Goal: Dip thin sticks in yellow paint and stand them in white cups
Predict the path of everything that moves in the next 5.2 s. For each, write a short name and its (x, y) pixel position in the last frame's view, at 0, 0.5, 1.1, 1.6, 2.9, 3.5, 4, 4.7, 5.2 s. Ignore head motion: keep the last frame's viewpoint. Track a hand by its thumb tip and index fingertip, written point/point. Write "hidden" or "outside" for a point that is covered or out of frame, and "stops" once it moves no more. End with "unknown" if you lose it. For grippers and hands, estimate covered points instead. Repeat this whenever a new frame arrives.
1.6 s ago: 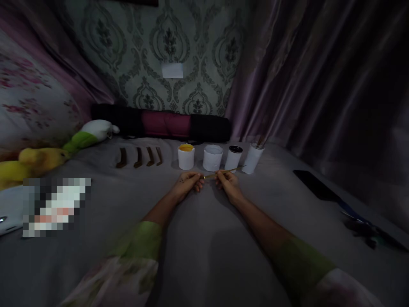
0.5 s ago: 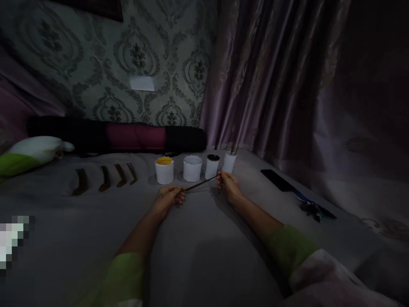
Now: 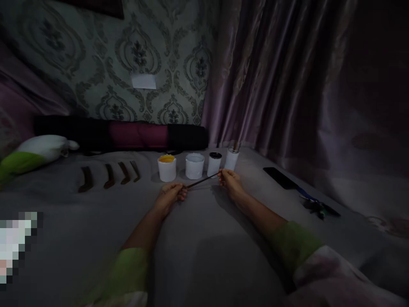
thin gold-handled paintbrush: (203, 180) (205, 180) (225, 169) (244, 148) (254, 137) (248, 138) (241, 143) (238, 147) (237, 148)
right hand: (222, 168)/(220, 171) (225, 167)/(225, 169) (244, 156)/(243, 158) (264, 135)/(262, 136) (277, 122)/(273, 124) (263, 122)/(259, 125) (251, 126)/(248, 130) (243, 134)/(242, 137) (242, 136)/(241, 139)

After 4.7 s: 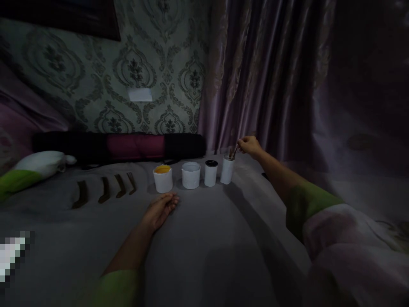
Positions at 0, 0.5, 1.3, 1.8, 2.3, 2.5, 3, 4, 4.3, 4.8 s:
right hand: (238, 141)/(237, 144) (236, 143)/(236, 146) (234, 147)/(233, 149) (235, 148)/(232, 151) (235, 148)/(232, 152) (235, 148)/(232, 151) (236, 148)/(233, 151) (239, 145)/(237, 148) (240, 141)/(238, 146) (243, 139)/(240, 145)

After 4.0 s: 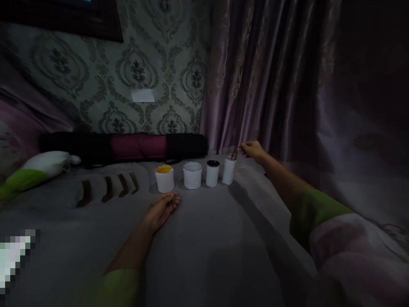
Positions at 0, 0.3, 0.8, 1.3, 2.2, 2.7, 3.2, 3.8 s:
left hand: (175, 196)/(177, 194) (174, 196)/(177, 194) (175, 196)/(177, 194) (174, 196)/(177, 194) (174, 197)/(177, 194) (176, 197)/(177, 194) (176, 196)/(177, 194) (157, 194)/(158, 193)
right hand: (241, 145)/(239, 148) (242, 141)/(240, 145) (245, 139)/(242, 144) (248, 140)/(245, 146) (216, 176)/(213, 183) (200, 183)/(197, 190) (200, 186)/(197, 193) (199, 186)/(196, 193)

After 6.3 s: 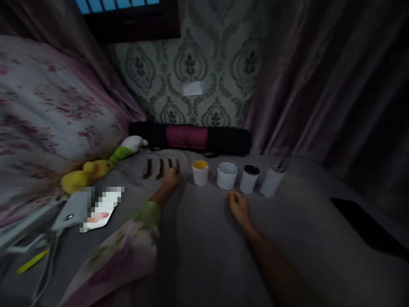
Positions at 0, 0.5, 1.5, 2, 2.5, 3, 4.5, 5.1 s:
thin gold-handled paintbrush: (178, 166) (178, 166) (179, 167) (178, 167) (178, 167) (179, 167) (182, 170) (184, 175)
left hand: (178, 174)/(179, 174) (176, 174)/(177, 172) (177, 176)/(178, 175) (178, 176)/(178, 175) (178, 176)/(178, 175) (178, 175)/(178, 175) (183, 175)/(183, 176) (189, 183)/(191, 180)

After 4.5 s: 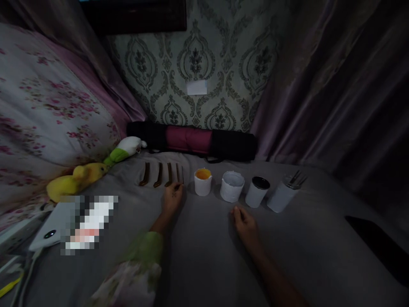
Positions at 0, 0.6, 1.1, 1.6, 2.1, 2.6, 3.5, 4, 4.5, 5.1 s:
thin gold-handled paintbrush: (183, 177) (186, 183) (188, 190) (186, 189) (181, 183) (191, 189) (209, 199) (225, 199) (232, 206) (233, 211)
left hand: (183, 185)/(184, 185) (191, 194)/(192, 191) (193, 200)/(195, 197) (197, 202)/(196, 196) (195, 203)/(196, 197) unknown
right hand: (235, 208)/(232, 217) (236, 208)/(233, 217) (236, 208)/(232, 216) (235, 209)/(232, 216) (235, 209)/(232, 218) (235, 209)/(233, 219) (234, 211)/(232, 220) (231, 212)/(226, 215) (225, 215)/(224, 209) (228, 212)/(225, 208)

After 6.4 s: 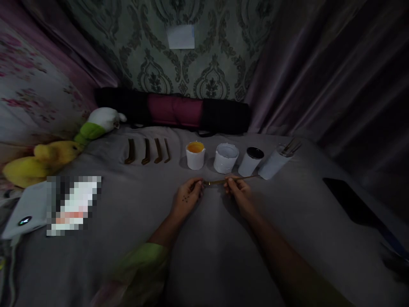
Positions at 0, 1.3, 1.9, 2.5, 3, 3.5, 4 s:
right hand: (230, 179)/(226, 178) (231, 179)/(226, 179) (236, 178)/(229, 178) (250, 174)/(243, 175) (251, 174)/(246, 176) (247, 175)/(245, 176) (259, 173)/(256, 173)

